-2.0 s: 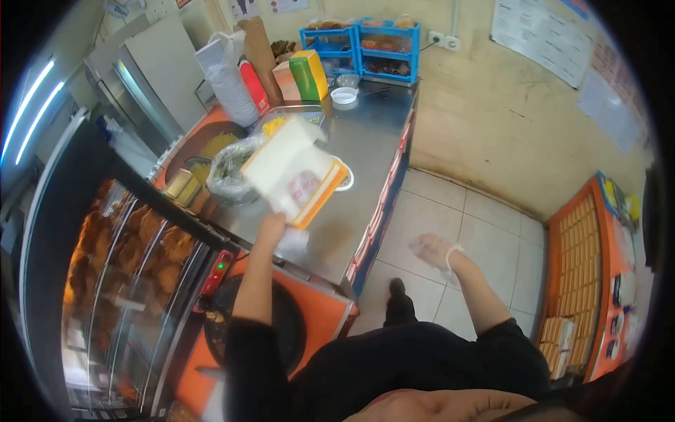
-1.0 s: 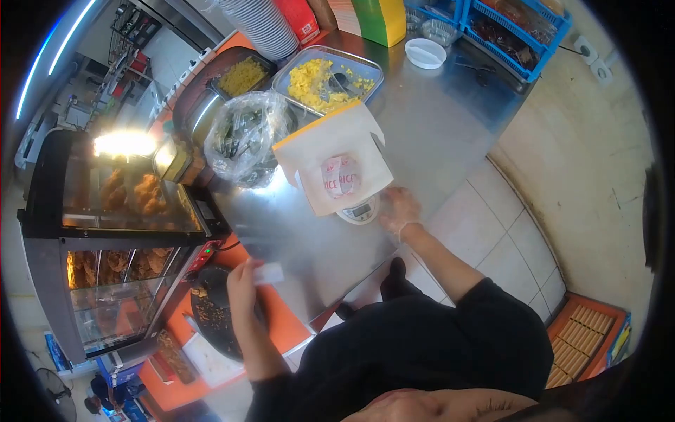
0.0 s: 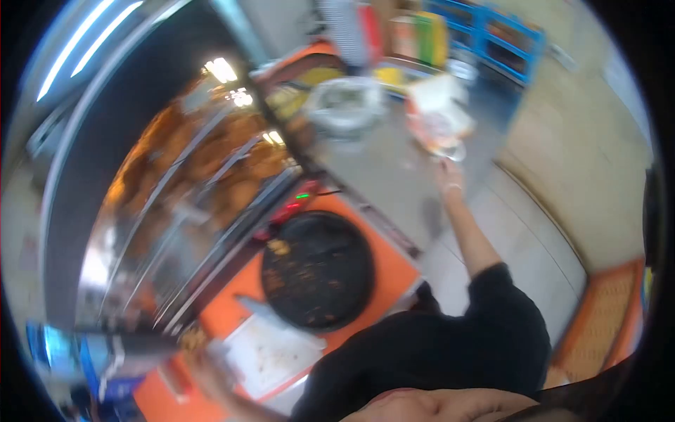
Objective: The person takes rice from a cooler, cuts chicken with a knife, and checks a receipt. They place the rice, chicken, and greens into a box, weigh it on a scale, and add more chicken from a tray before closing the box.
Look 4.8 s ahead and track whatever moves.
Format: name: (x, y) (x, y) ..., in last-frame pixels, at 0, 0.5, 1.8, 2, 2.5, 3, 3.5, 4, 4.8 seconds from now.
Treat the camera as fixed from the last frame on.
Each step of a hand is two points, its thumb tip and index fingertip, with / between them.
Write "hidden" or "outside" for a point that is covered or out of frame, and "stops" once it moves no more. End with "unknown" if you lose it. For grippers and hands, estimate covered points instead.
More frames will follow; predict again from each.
paper receipt: (219, 353) (144, 328) (157, 302) (160, 297) (204, 314) (237, 390) hidden hidden (373, 342)
large metal tray of fried chicken skin: hidden (94, 259) (94, 259) (94, 259) (93, 254) (90, 293) (110, 318) (268, 333) (317, 299)
sliding glass warmer door: hidden (145, 269) (165, 241) (177, 224) (212, 175) stops
left hand: (205, 350)/(205, 344) (124, 326)/(117, 329) (140, 306)/(135, 296) (144, 297)/(139, 286) (187, 314)/(178, 296) (220, 388)/(213, 376) (119, 351)/(115, 324) (259, 382)/(250, 347) (357, 345)/(360, 336)
right hand: (441, 160)/(441, 158) (205, 228)/(197, 218) (311, 249)/(297, 235) (259, 273)/(244, 267) (95, 279)/(95, 271) (93, 321)/(91, 314) (130, 347)/(125, 343) (324, 361)/(317, 361) (335, 289)/(325, 279)

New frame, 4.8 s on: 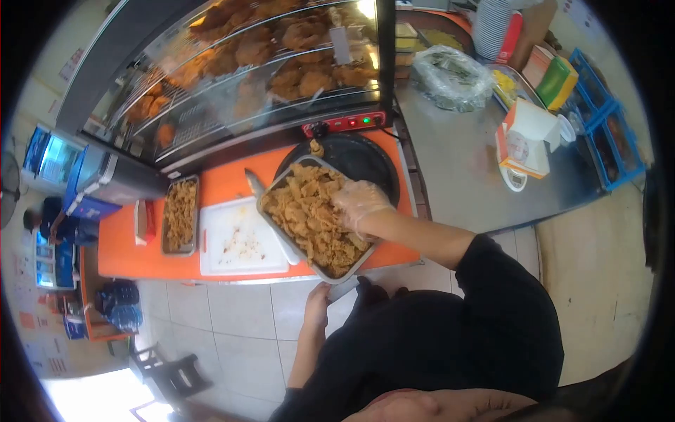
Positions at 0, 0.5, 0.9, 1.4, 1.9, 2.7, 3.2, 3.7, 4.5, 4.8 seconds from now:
paper receipt: (341, 289) hidden hidden hidden (439, 244) (295, 278) (306, 265) (299, 275) (271, 307) (279, 310)
fried chicken piece: (340, 206) (468, 144) (534, 155) (535, 159) stops
fried chicken piece: hidden hidden hidden hidden hidden (335, 198) (534, 137) (536, 151) stops
left hand: (326, 282)/(334, 276) (308, 290)/(314, 292) (394, 288)/(385, 289) (510, 143)/(493, 147) (427, 242)/(427, 247) (279, 276)/(285, 269) (294, 257)/(297, 253) (288, 268)/(287, 263) (258, 299)/(263, 293) (261, 307)/(264, 299)
right hand: (345, 215)/(343, 200) (477, 132)/(477, 128) (543, 139)/(545, 138) (523, 152)/(521, 146) (405, 186)/(401, 173) (343, 198)/(340, 190) (541, 137)/(541, 134) (509, 141)/(506, 135) (342, 232)/(331, 222) (326, 221)/(323, 206)

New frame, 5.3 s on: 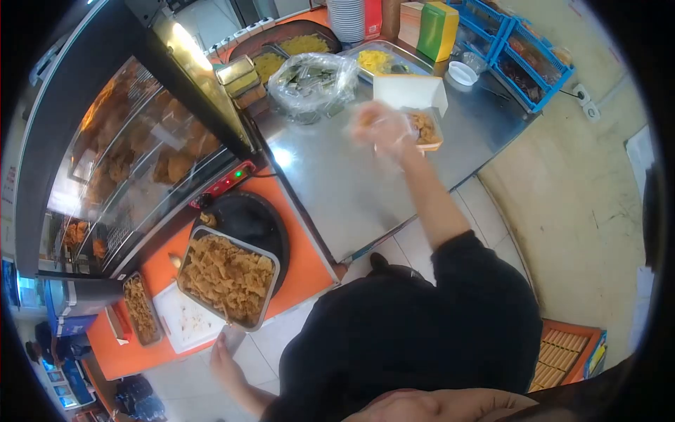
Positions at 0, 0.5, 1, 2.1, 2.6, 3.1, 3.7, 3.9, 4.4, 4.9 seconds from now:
paper receipt: (232, 338) (228, 366) (221, 380) (224, 361) stops
fried chicken piece: (365, 120) hidden hidden (384, 133) stops
fried chicken piece: hidden hidden hidden hidden hidden hidden (238, 236) (347, 132) (383, 120) (383, 120)
left hand: (218, 342)/(222, 333) (214, 367)/(217, 361) (208, 382)/(211, 376) (212, 363)/(215, 357) (208, 364)/(212, 358) (211, 356)/(216, 351) stops
right hand: (347, 134)/(353, 121) (259, 253)/(250, 239) (244, 283)/(238, 268) (265, 253)/(259, 244) (265, 271)/(258, 265) (247, 264)/(246, 251) (242, 234)/(246, 225) (345, 130)/(346, 124) (327, 143)/(325, 138) (258, 264)/(256, 259)

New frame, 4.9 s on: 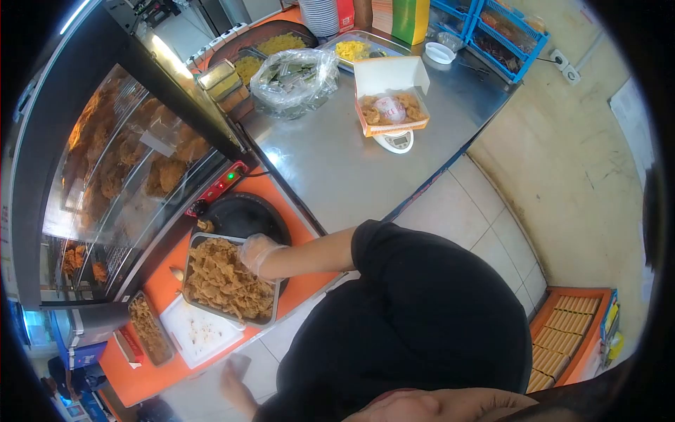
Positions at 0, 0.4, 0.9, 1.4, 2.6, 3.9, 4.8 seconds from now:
paper receipt: (239, 366) (237, 365) (235, 366) (249, 366) (233, 364) (249, 370) (193, 367)
large metal tray of fried chicken skin: (232, 279) (232, 279) (232, 279) (232, 279) (232, 279) (232, 279) (197, 298)
left hand: (226, 364)/(229, 358) (225, 365)/(227, 358) (224, 364)/(226, 358) (236, 360)/(242, 360) (224, 358)/(227, 359) (239, 366)/(245, 367) (181, 381)/(185, 381)
right hand: (262, 262)/(259, 257) (262, 245)/(258, 241) (386, 103)/(385, 99) (268, 279)/(264, 269) (384, 99)/(384, 94) (267, 254)/(276, 255) (214, 323)/(213, 309)

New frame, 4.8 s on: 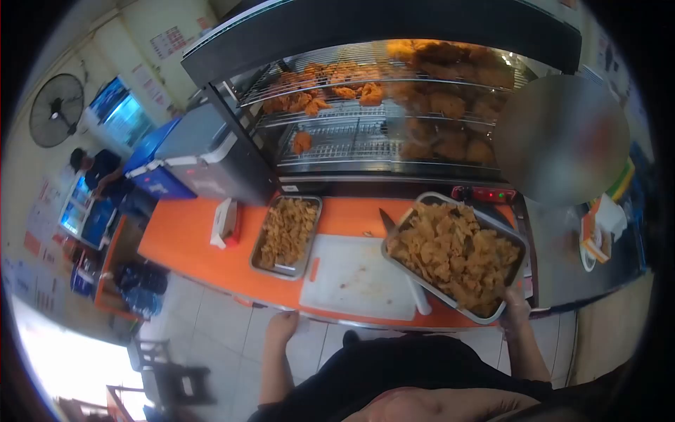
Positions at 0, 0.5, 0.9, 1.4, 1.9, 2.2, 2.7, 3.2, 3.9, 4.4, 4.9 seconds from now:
paper receipt: (321, 306) (280, 285) (278, 286) (272, 280) (213, 253) (214, 185) (208, 166) (202, 183) (262, 100) (268, 92) (303, 134)
large metal tray of fried chicken skin: (456, 256) (291, 108) (330, 68) (327, 63) (327, 63) (327, 63) (327, 63) (325, 59) (346, 62) stops
small metal tray of fried chicken bites: (287, 235) (287, 235) (287, 237) (277, 235) (217, 187) (220, 132) (223, 115) (223, 123) (258, 80) (269, 72) (252, 69)
sliding glass warmer door: (448, 111) (448, 111) (448, 111) (448, 111) (448, 111) (448, 111) (448, 111) (448, 111) (448, 111) (470, 121) (468, 126)
left hand: (298, 309)/(295, 311) (268, 266)/(276, 268) (266, 266)/(274, 267) (258, 264)/(267, 268) (191, 237)/(199, 257) (190, 168)/(202, 177) (186, 145)/(197, 142) (178, 162)/(188, 156) (243, 87)/(254, 90) (256, 77)/(262, 78) (301, 156)/(290, 112)
right hand: (500, 286)/(493, 275) (310, 130)/(318, 124) (302, 66)/(306, 73) (292, 253)/(291, 254) (243, 212)/(251, 205) (241, 143)/(239, 147) (252, 117)/(259, 117) (316, 69)/(318, 69) (391, 133)/(398, 135) (499, 124)/(505, 123) (461, 120)/(464, 123)

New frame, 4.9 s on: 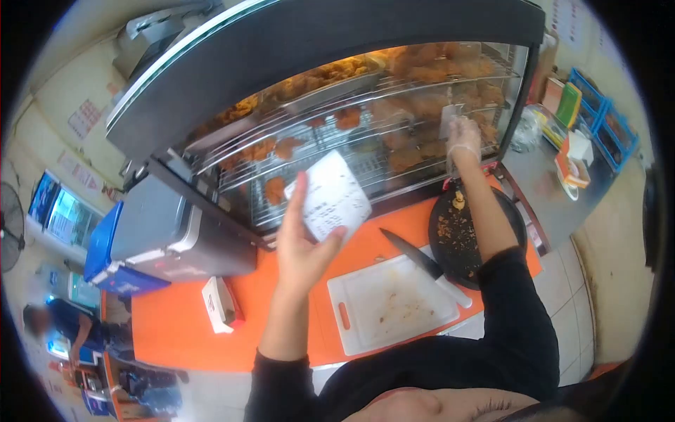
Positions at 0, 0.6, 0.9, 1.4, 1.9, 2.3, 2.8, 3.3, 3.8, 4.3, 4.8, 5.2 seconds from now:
white and orange takeaway box: (574, 161) (574, 161) (574, 161) (574, 161) (574, 161) (574, 161) (574, 161) (577, 163) (593, 159) stops
paper receipt: (331, 197) (456, 252) (583, 236) (562, 178) (539, 131) (557, 135) (559, 166) (579, 175) (594, 182) (597, 165) (600, 147) (601, 135)
sliding glass warmer door: (438, 116) (280, 143) (280, 143) hidden hidden hidden hidden hidden hidden hidden hidden hidden
small packet of greens: hidden hidden hidden hidden hidden (515, 112) (573, 167) (590, 167) (605, 167) stops
small sauce packet: hidden hidden hidden hidden hidden hidden hidden hidden hidden (626, 140) (609, 160) (617, 159)
left hand: (339, 227)/(300, 172) (463, 280)/(437, 226) (581, 253)/(578, 216) (565, 188)/(555, 164) (546, 141)/(529, 123) (563, 145)/(549, 126) (566, 169)/(558, 167) (574, 166)/(569, 169) (592, 164)/(588, 173) (593, 163)/(587, 164) (601, 166)/(594, 156) (603, 147)/(600, 132)
right hand: (453, 119)/(455, 120) (485, 222)/(479, 212) (583, 279)/(581, 272) (592, 155)/(588, 152) (527, 130)/(521, 127) (536, 112)/(531, 109) (590, 148)/(588, 145) (595, 171)/(590, 167) (628, 142)/(627, 141) (624, 135)/(625, 135) (606, 160)/(605, 155) (611, 149)/(610, 138)

